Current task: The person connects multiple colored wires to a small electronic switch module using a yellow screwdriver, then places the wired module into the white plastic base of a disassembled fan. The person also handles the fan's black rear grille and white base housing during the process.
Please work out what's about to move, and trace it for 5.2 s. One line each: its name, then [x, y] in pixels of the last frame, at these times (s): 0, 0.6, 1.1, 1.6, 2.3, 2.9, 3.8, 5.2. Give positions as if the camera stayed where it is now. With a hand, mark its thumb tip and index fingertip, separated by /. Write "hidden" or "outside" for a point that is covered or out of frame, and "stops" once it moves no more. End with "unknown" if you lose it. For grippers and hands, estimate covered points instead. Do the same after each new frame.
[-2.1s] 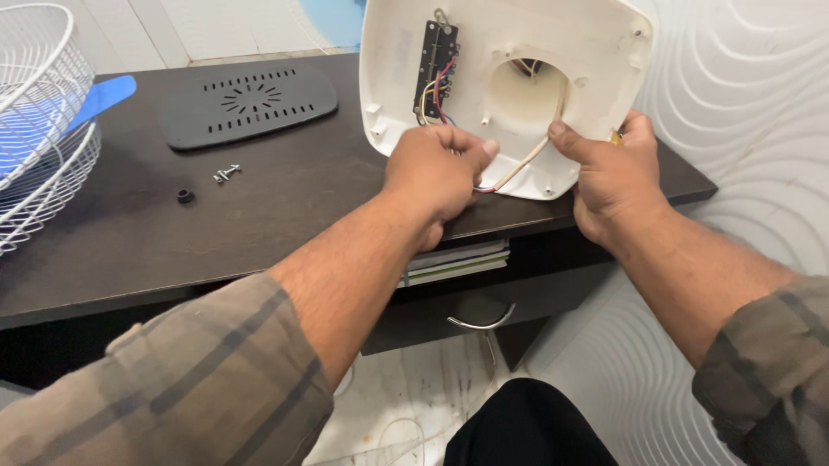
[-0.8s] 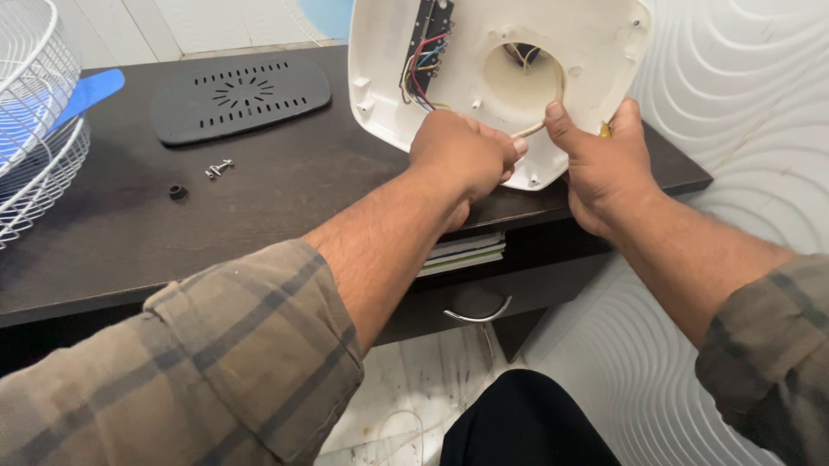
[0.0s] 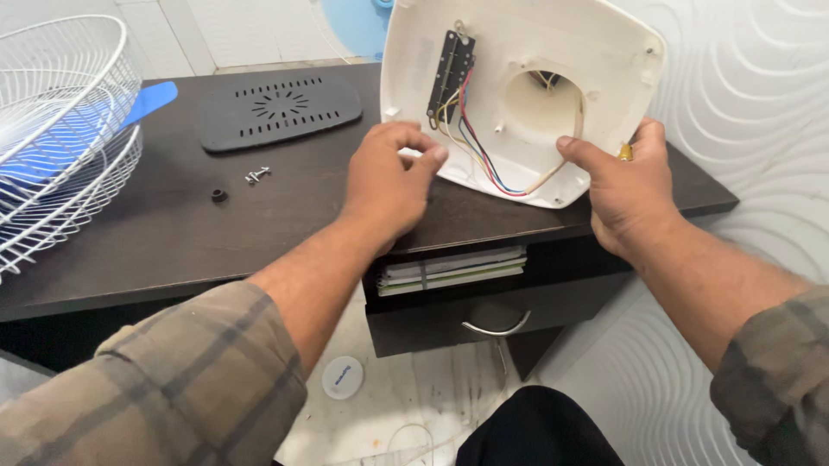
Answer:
yellow screwdriver: [626, 153] [628, 151] [634, 149] [677, 140] [525, 216] [476, 173] [487, 164] [492, 164]
left hand: [445, 155]/[437, 157] [453, 168]/[448, 176] [421, 145]/[421, 143] [421, 147]/[423, 134] [422, 143]/[424, 144] [428, 145]/[426, 148] [428, 137]/[429, 133] [430, 138]/[429, 127]
right hand: [564, 145]/[608, 117] [568, 148]/[609, 116] [578, 134]/[625, 114] [643, 111]/[680, 122] [476, 204]/[495, 198] [453, 188]/[474, 147] [490, 167]/[484, 141] [490, 165]/[489, 141]

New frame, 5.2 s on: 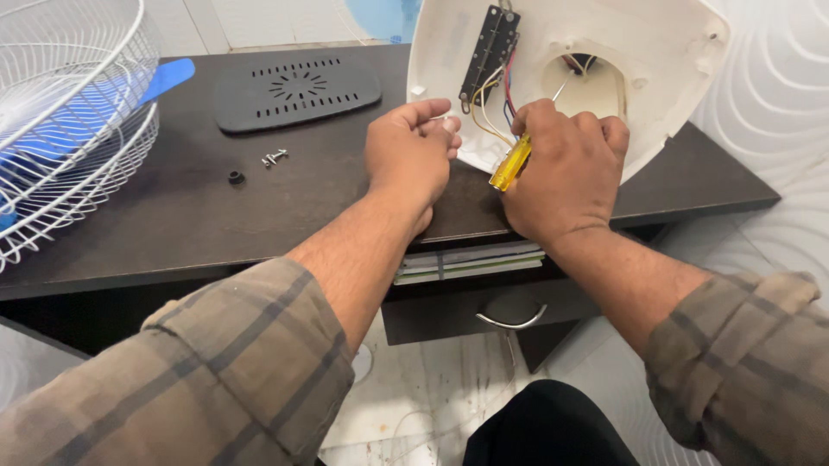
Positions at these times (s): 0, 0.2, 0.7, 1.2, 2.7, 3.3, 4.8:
yellow screwdriver: [519, 153] [517, 152] [516, 154] [515, 155] [514, 153] [515, 154] [462, 192]
left hand: [456, 123]/[455, 113] [464, 110]/[460, 107] [473, 111]/[461, 105] [466, 113]/[462, 107] [470, 102]/[465, 106] [470, 111]/[466, 107] [447, 162]/[435, 164]
right hand: [517, 153]/[518, 129] [518, 152]/[520, 127] [515, 153]/[518, 128] [513, 155]/[519, 127] [513, 158]/[514, 128] [514, 156]/[517, 130] [450, 217]/[445, 175]

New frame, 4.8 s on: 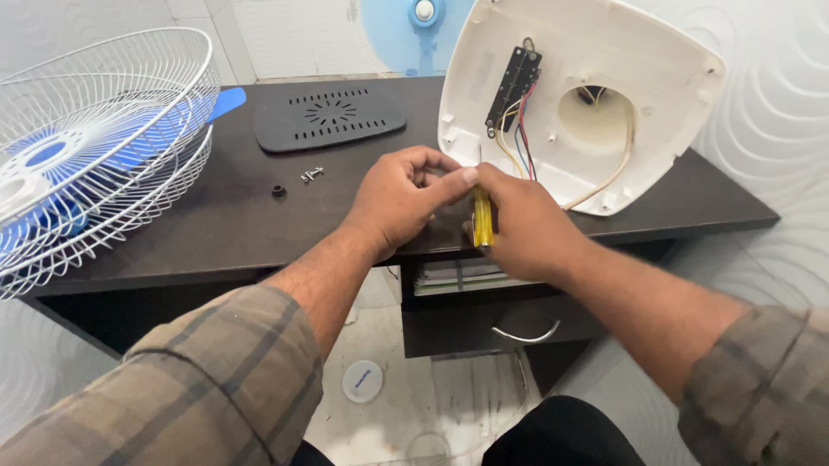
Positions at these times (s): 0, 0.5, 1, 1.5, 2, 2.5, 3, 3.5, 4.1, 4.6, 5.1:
yellow screwdriver: [482, 205] [471, 198] [452, 163] [468, 180] [464, 184] [463, 185] [463, 186] [463, 186] [463, 185] [465, 191] [466, 198]
left hand: [469, 176]/[457, 178] [471, 230]/[462, 171] [450, 204]/[436, 161] [449, 196]/[446, 180] [449, 214]/[449, 191] [452, 213]/[456, 185] [450, 217]/[453, 180] [461, 218]/[453, 190] [452, 219]/[456, 184] [460, 228]/[459, 191] [463, 238]/[473, 186]
right hand: [470, 227]/[467, 189] [461, 229]/[450, 188] [464, 190]/[467, 184] [458, 177]/[453, 196] [450, 186]/[455, 207] [460, 176]/[457, 193] [462, 174]/[453, 182] [465, 162]/[464, 183] [477, 170]/[459, 178] [472, 163]/[462, 177] [478, 157]/[466, 175]

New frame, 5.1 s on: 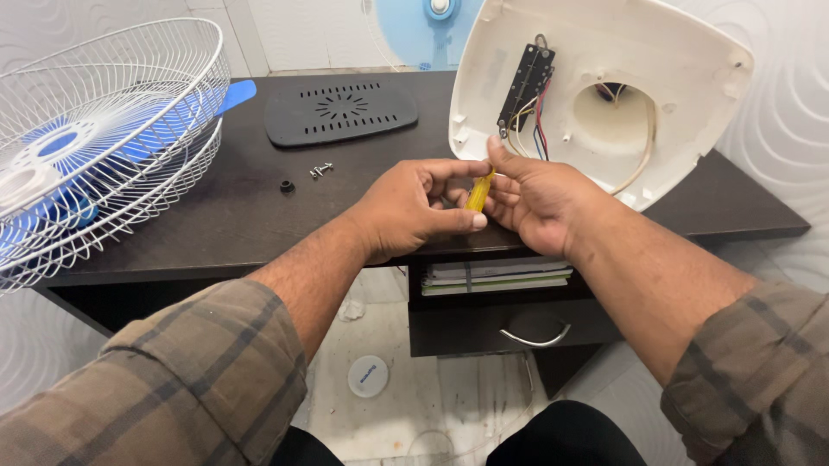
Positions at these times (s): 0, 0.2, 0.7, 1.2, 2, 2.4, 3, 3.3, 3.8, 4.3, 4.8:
yellow screwdriver: [483, 185] [487, 183] [490, 183] [491, 186] [494, 186] [497, 189] [492, 181] [492, 181] stops
right hand: [497, 143]/[483, 163] [494, 151]/[484, 163] [498, 143]/[487, 166] [503, 154]/[490, 162] [497, 153]/[492, 163] [501, 152]/[490, 167] [504, 146]/[488, 162] [495, 148]/[489, 162] [502, 153]/[490, 167] [511, 153]/[493, 167] [504, 151]/[486, 164]

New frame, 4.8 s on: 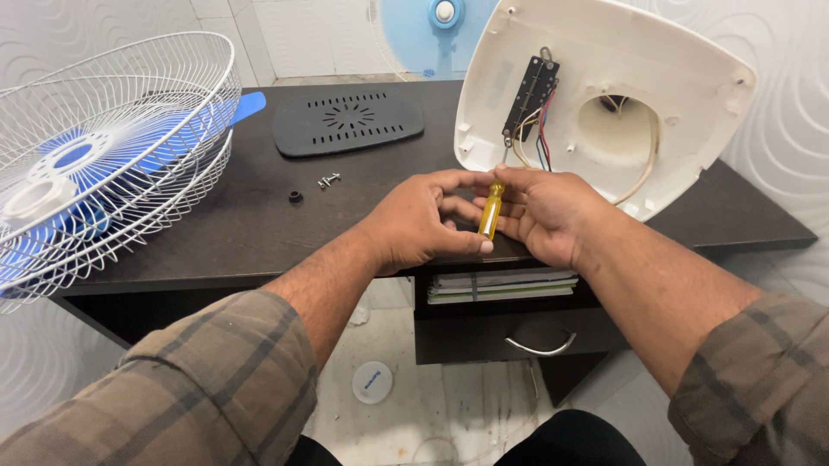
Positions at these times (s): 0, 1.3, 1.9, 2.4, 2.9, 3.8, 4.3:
left hand: [484, 251]/[492, 185] [484, 243]/[492, 175] [481, 241]/[491, 169] [487, 237]/[490, 176] [482, 239]/[493, 169] [479, 243]/[493, 173] [484, 251]/[498, 174]

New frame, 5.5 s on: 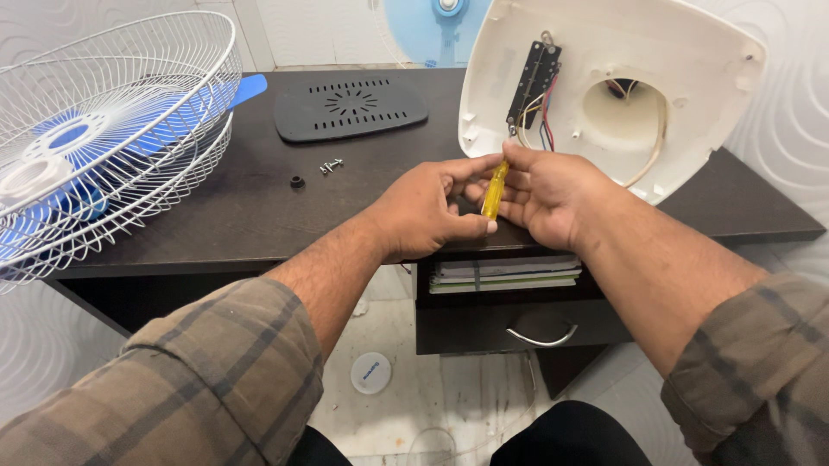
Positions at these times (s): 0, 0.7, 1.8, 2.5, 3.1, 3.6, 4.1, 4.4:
yellow screwdriver: [497, 183] [496, 187] [486, 176] [477, 162] [430, 123] [295, 143] [270, 167] [274, 163]
left hand: [486, 233]/[503, 157] [486, 235]/[502, 163] [483, 215]/[498, 161] [469, 184]/[481, 153] [410, 146]/[422, 130] [285, 166]/[281, 146] [267, 191]/[260, 178] [273, 197]/[266, 166]
right hand: [511, 141]/[490, 162] [509, 151]/[491, 163] [506, 149]/[486, 159] [502, 145]/[484, 157] [501, 166]/[498, 174] [462, 217]/[471, 201] [430, 213]/[433, 186] [431, 213]/[435, 186]

